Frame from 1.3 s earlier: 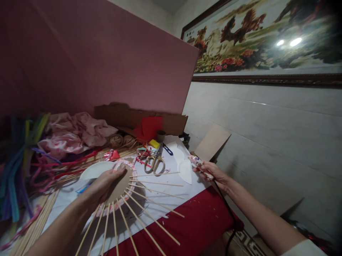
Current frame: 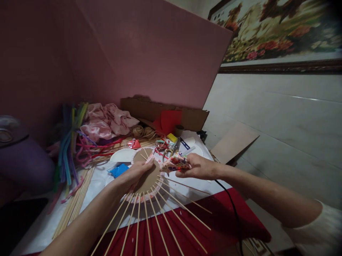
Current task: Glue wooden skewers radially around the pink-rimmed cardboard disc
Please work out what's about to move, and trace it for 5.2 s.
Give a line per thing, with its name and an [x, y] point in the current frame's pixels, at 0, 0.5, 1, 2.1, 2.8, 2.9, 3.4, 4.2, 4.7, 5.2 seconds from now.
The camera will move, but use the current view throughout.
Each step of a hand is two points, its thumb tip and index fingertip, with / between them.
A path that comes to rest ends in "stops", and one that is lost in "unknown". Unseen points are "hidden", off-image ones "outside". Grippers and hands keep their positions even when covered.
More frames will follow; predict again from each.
right hand: [179, 175]/[183, 178] [175, 177]/[184, 177] [176, 178]/[182, 177] [175, 174]/[181, 175] [178, 175]/[185, 175] [179, 176]/[185, 175] [180, 178]/[189, 175] [180, 178]/[191, 176] [180, 177]/[191, 174] [182, 173]/[188, 173]

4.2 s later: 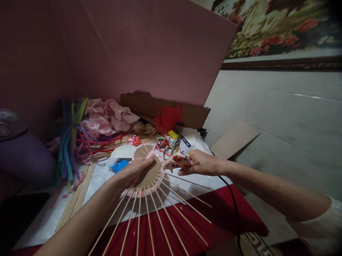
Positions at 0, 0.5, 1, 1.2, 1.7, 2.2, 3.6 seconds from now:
right hand: [181, 174]/[191, 172] [180, 174]/[192, 170] [183, 169]/[189, 169] [185, 174]/[180, 167] [176, 174]/[176, 172] [174, 175]/[174, 174] [174, 175]/[178, 174]

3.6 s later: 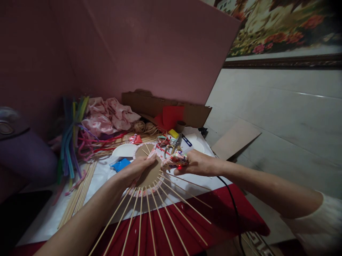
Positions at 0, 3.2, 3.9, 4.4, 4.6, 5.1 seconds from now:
pink-rimmed cardboard disc with skewer spokes: [148, 173] [137, 163] [142, 166] stops
floral hot glue gun: [177, 161] [218, 173] stops
wooden skewer: hidden [176, 147] [177, 162] [177, 162] [178, 162] [180, 162]
left hand: [158, 156]/[163, 167] [144, 149]/[148, 159] [149, 152]/[152, 161] [150, 151]/[153, 161] [150, 151]/[154, 162] [154, 149]/[155, 162]
right hand: [176, 174]/[180, 173] [182, 151]/[179, 153] [182, 165]/[176, 164] stops

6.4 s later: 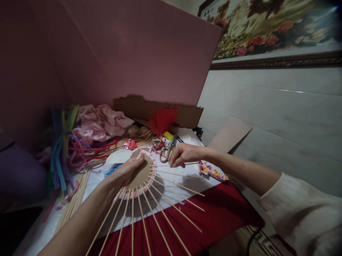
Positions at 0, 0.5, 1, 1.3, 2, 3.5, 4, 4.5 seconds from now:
pink-rimmed cardboard disc with skewer spokes: [138, 173] [139, 173] [139, 178] [140, 177] [138, 179] [125, 170] [133, 177] [137, 178]
wooden skewer: [174, 165] [174, 165] [175, 166] [175, 165] [174, 165] [158, 148] [167, 156] [171, 159]
left hand: [147, 154]/[149, 166] [146, 156]/[151, 166] [151, 162]/[152, 167] [151, 164]/[152, 166] [150, 168]/[151, 164] [137, 157]/[139, 158] [144, 164]/[148, 160] [149, 166]/[152, 162]
right hand: [174, 168]/[170, 167] [175, 168]/[171, 167] [175, 168]/[173, 168] [175, 168]/[172, 168] [173, 168]/[170, 167] [170, 153]/[168, 147] [163, 165]/[162, 152] [164, 165]/[163, 160]

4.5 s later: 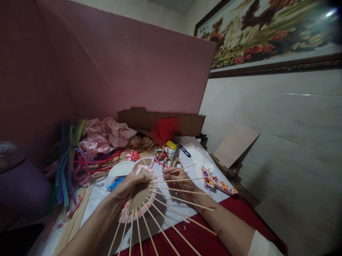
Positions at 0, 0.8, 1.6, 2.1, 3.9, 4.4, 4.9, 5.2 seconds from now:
pink-rimmed cardboard disc with skewer spokes: [138, 192] [138, 191] [134, 186] [126, 181] [129, 182] [130, 183] [127, 182] [132, 186]
wooden skewer: [173, 171] [174, 171] [164, 165] [155, 155] [155, 157] [157, 157] [157, 154] [163, 159]
left hand: [150, 179]/[154, 175] [152, 178]/[155, 175] [147, 173]/[148, 175] [135, 168]/[136, 167] [136, 170]/[137, 170] [136, 170]/[137, 169] [135, 168]/[137, 167] [142, 171]/[143, 171]

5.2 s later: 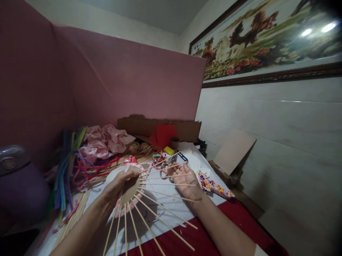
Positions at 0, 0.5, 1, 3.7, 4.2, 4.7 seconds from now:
pink-rimmed cardboard disc with skewer spokes: [129, 188] [135, 192] [135, 193] [145, 203] stops
wooden skewer: [160, 162] [167, 169] [168, 169] [180, 188] [181, 189] hidden
left hand: [139, 173]/[141, 174] [146, 177]/[147, 177] [147, 179]/[148, 177] [159, 190]/[163, 183] [158, 190]/[163, 181] [159, 191]/[164, 184]
right hand: [184, 161]/[178, 163] [181, 160]/[176, 164] [176, 165]/[173, 170] [161, 183]/[162, 187] [165, 187]/[163, 185] unknown

